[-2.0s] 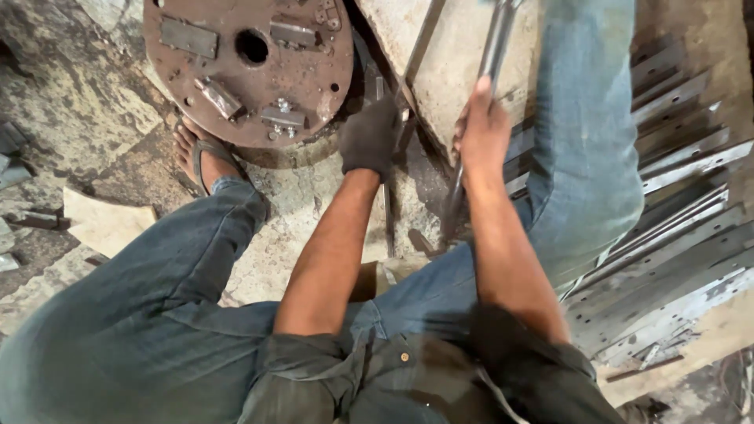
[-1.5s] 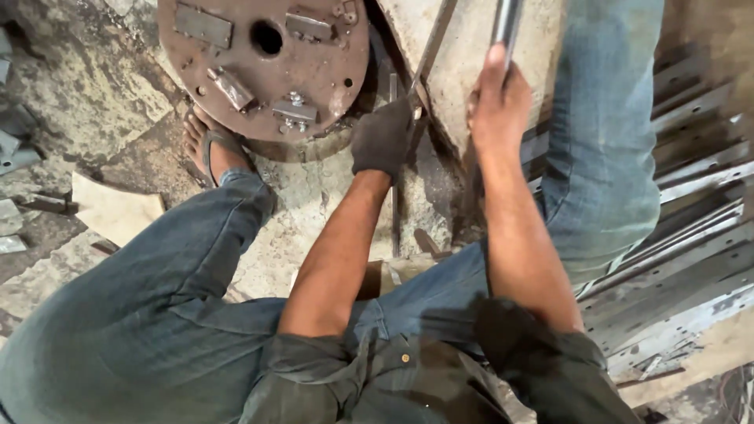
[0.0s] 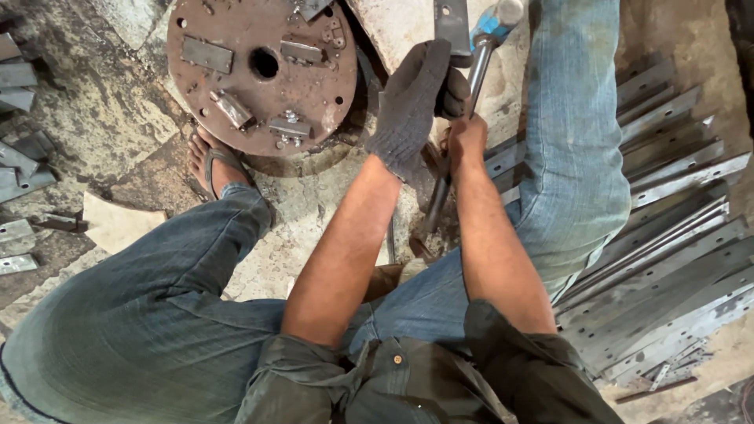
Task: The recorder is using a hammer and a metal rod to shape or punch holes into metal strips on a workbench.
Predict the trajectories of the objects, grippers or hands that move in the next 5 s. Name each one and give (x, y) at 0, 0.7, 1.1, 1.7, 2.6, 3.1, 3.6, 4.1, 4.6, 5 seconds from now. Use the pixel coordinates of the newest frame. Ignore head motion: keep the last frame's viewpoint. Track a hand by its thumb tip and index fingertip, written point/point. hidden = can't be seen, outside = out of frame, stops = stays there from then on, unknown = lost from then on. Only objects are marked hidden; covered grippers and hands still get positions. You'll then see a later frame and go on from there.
blue-headed hammer with steel handle: (467, 112) (464, 110) (466, 107) (463, 106) (464, 118) (463, 117) (461, 114) (466, 110) (463, 110) (465, 94)
flat steel strip with holes: (451, 24) (440, 19) (444, 21) (447, 13) hidden hidden hidden (449, 33) (436, 48) (410, 64)
left hand: (442, 50)/(460, 61) (448, 41)/(448, 50) (450, 47)/(455, 54) (447, 43)/(461, 37) (439, 45)/(428, 31) (445, 60)/(437, 41) (448, 62)/(437, 39) (447, 64)/(450, 23) (433, 93)/(444, 64) (400, 102)/(384, 98)
right hand: (465, 101)/(450, 119) (466, 88)/(450, 119) (468, 87)/(452, 121) (460, 99)/(448, 122) (449, 107)/(442, 112) (449, 108)/(439, 109) (446, 104)/(440, 108) (450, 107)/(441, 108) (466, 93)/(451, 121) (468, 89)/(453, 122)

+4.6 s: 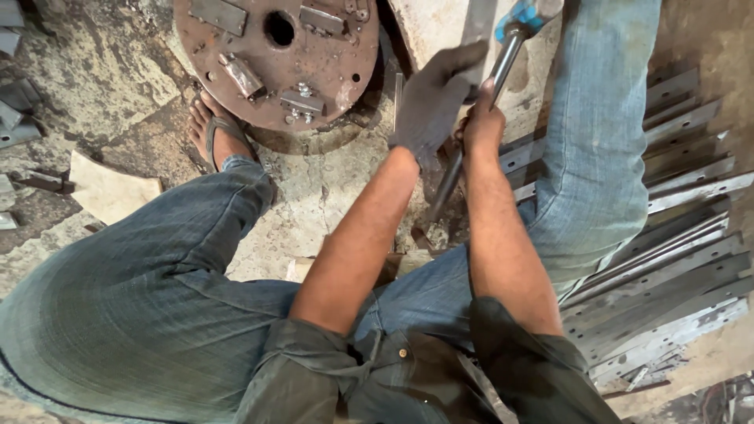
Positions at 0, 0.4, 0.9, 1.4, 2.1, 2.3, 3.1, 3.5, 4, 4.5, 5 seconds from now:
blue-headed hammer with steel handle: (487, 100) (496, 87) (476, 61) (491, 77) (490, 102) stops
flat steel strip with holes: (478, 29) (439, 43) (449, 59) (446, 55) (492, 27) (496, 29) (499, 25) (256, 77) hidden hidden hidden
thin straight metal rod: (398, 112) (398, 112) (398, 112) (398, 112) (398, 112) (398, 112) (398, 112) (398, 112) (415, 145) (430, 173) (451, 152)
left hand: (468, 79)/(483, 48) (423, 84)/(406, 77) (429, 138)/(419, 143) (419, 163)/(413, 175) (476, 68)/(493, 106) (471, 70)/(502, 78) (401, 101)/(422, 122) (412, 149)/(410, 147) (317, 164)/(309, 143) (420, 173)/(404, 171) (425, 175)/(408, 174)
right hand: (493, 82)/(472, 110) (502, 79)/(479, 113) (473, 57)/(458, 92) (483, 73)/(478, 101) (505, 98)/(503, 69) (477, 102)/(513, 65) (518, 124)/(512, 115) (358, 175)/(350, 148) (247, 181)/(249, 138) (619, 165)/(628, 144) (634, 135)/(637, 139)

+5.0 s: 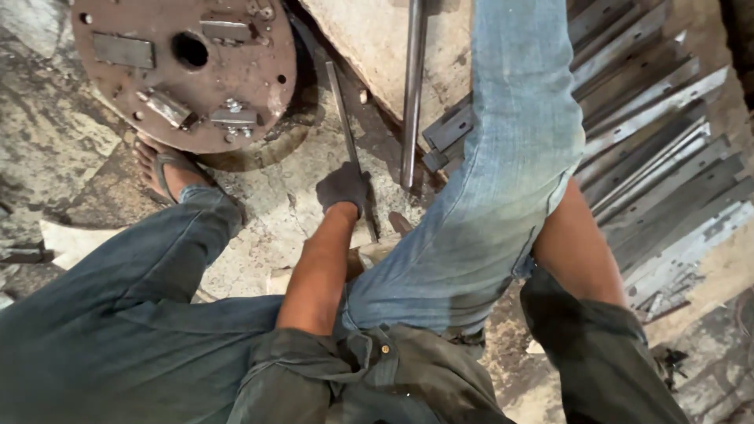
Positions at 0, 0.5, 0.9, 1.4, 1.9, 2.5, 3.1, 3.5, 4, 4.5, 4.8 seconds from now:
thin straight metal rod: (351, 151) (354, 136) (336, 147) (291, 178) (243, 131) (298, 156) (315, 137) (314, 139) (314, 151) (303, 150) (308, 141)
flat steel strip with holes: hidden hidden hidden hidden (479, 78) (379, 80) (379, 83) (376, 87) (374, 101) (378, 100) (374, 87)
left hand: (367, 173)/(352, 176) (365, 167)/(355, 166) (358, 167)/(351, 169) (341, 179)/(340, 177) (323, 118)/(319, 101) (324, 61)/(351, 52) (347, 59)/(346, 49) (346, 64)/(347, 38) (344, 60)/(344, 37) (316, 44)/(321, 35) (321, 52)/(325, 42)
right hand: (559, 80)/(567, 82) (577, 94)/(571, 86) (621, 115)/(596, 97) (458, 43)/(402, 33) (532, 43)/(451, 26) (370, 111)/(384, 82) (373, 111)/(371, 97) (376, 106)/(364, 105) (380, 105)/(366, 106) (376, 115)/(380, 84) (378, 105)/(386, 61)

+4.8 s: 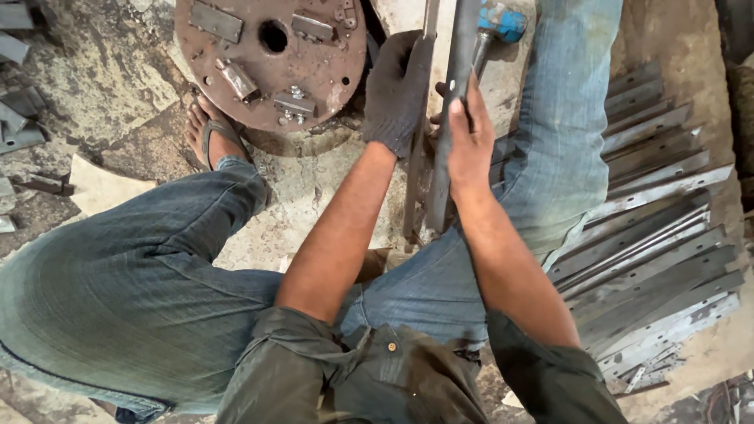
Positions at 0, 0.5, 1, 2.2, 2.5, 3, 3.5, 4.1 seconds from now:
blue-headed hammer with steel handle: (477, 65) (477, 65) (477, 65) (477, 65) (477, 65) (477, 65) (460, 107) (472, 64)
thin straight metal rod: (422, 100) (429, 106) (423, 116) (414, 112) (380, 113) (377, 145) (369, 163) (369, 163)
flat steel strip with holes: (454, 88) (439, 99) (439, 108) (434, 106) (447, 96) (438, 61) (410, 63) (412, 57)
left hand: (424, 45)/(425, 39) (429, 48)/(428, 39) (433, 53)/(430, 42) (430, 54)/(429, 58) (393, 99)/(386, 101) (384, 136)/(379, 152) (402, 93)/(400, 103) (404, 83)/(406, 108)
right hand: (454, 104)/(469, 69) (442, 111)/(449, 82) (442, 111)/(450, 81) (431, 119)/(448, 85) (438, 109)/(464, 77) (426, 67)/(455, 39) (451, 112)/(473, 113) (461, 76)/(460, 86)

